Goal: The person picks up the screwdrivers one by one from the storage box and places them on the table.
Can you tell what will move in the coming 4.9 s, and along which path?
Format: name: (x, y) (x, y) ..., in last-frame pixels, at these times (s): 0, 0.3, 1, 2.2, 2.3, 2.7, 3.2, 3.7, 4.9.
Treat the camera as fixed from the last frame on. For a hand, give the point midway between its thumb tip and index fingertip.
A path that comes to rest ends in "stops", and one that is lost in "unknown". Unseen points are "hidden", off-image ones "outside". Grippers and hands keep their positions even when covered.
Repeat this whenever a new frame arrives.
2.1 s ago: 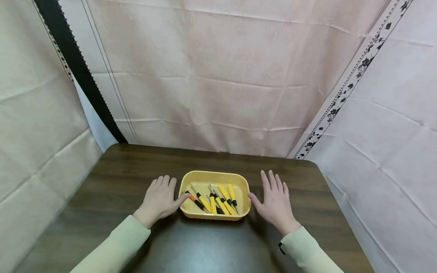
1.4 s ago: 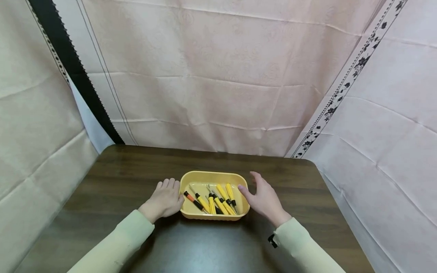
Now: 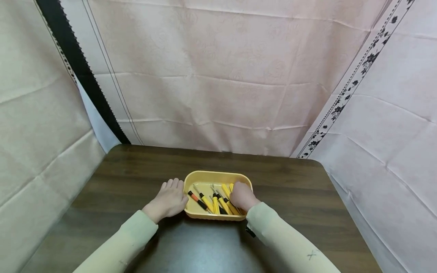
yellow screwdriver with black collar: (232, 188) (230, 187) (231, 191) (257, 178) (262, 178) (273, 191) (276, 201) stops
right hand: (232, 193) (231, 194) (230, 191) (255, 173) (260, 173) (271, 188) (274, 198) stops

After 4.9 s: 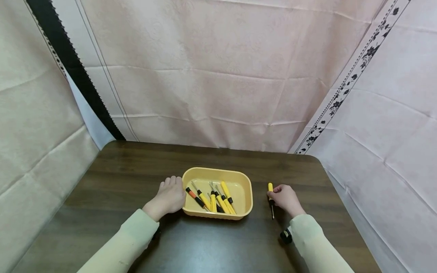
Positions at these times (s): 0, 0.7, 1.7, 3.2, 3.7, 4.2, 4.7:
yellow screwdriver with black collar: (228, 196) (228, 196) (228, 196) (228, 195) (228, 189) (235, 181) (265, 181)
right hand: (269, 194) (259, 177) (227, 191) (226, 196) (227, 189) (232, 178) (263, 178)

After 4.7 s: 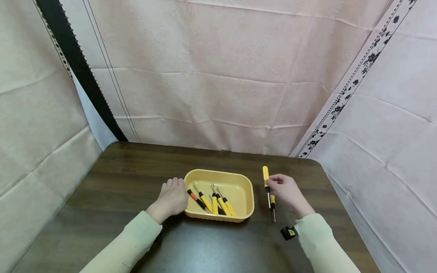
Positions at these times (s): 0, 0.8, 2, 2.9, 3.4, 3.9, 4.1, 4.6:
yellow screwdriver with black collar: (267, 184) (283, 200) stops
right hand: (265, 180) (282, 199) (282, 201) (268, 183) (244, 182) (227, 193) (226, 196) (226, 202)

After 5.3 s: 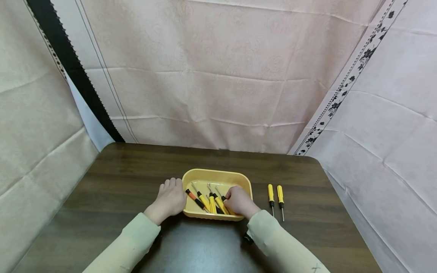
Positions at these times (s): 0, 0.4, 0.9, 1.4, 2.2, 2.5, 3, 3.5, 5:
yellow screwdriver with black collar: (225, 201) (226, 199) (233, 189) (258, 184) (293, 203) (293, 206) (292, 207) (292, 208) hidden
right hand: (225, 203) (224, 201) (231, 189) (256, 182) (292, 201) (292, 205) (292, 206) (291, 206) (257, 185)

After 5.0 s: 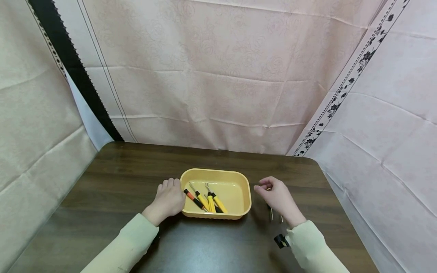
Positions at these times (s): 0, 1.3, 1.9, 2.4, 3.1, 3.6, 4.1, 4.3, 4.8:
yellow screwdriver with black collar: (216, 199) (216, 199) (217, 199) (217, 197) (230, 188) (250, 183) (271, 187) (279, 191) (295, 200)
right hand: (256, 185) (217, 201) (218, 204) (219, 201) (229, 190) (247, 185) (270, 188) (278, 191) (293, 201)

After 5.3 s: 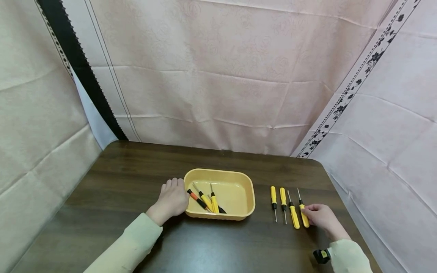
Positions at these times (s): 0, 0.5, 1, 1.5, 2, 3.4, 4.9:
right hand: (301, 211) (301, 212) (301, 213) (300, 212) (300, 198) (233, 186) (216, 204)

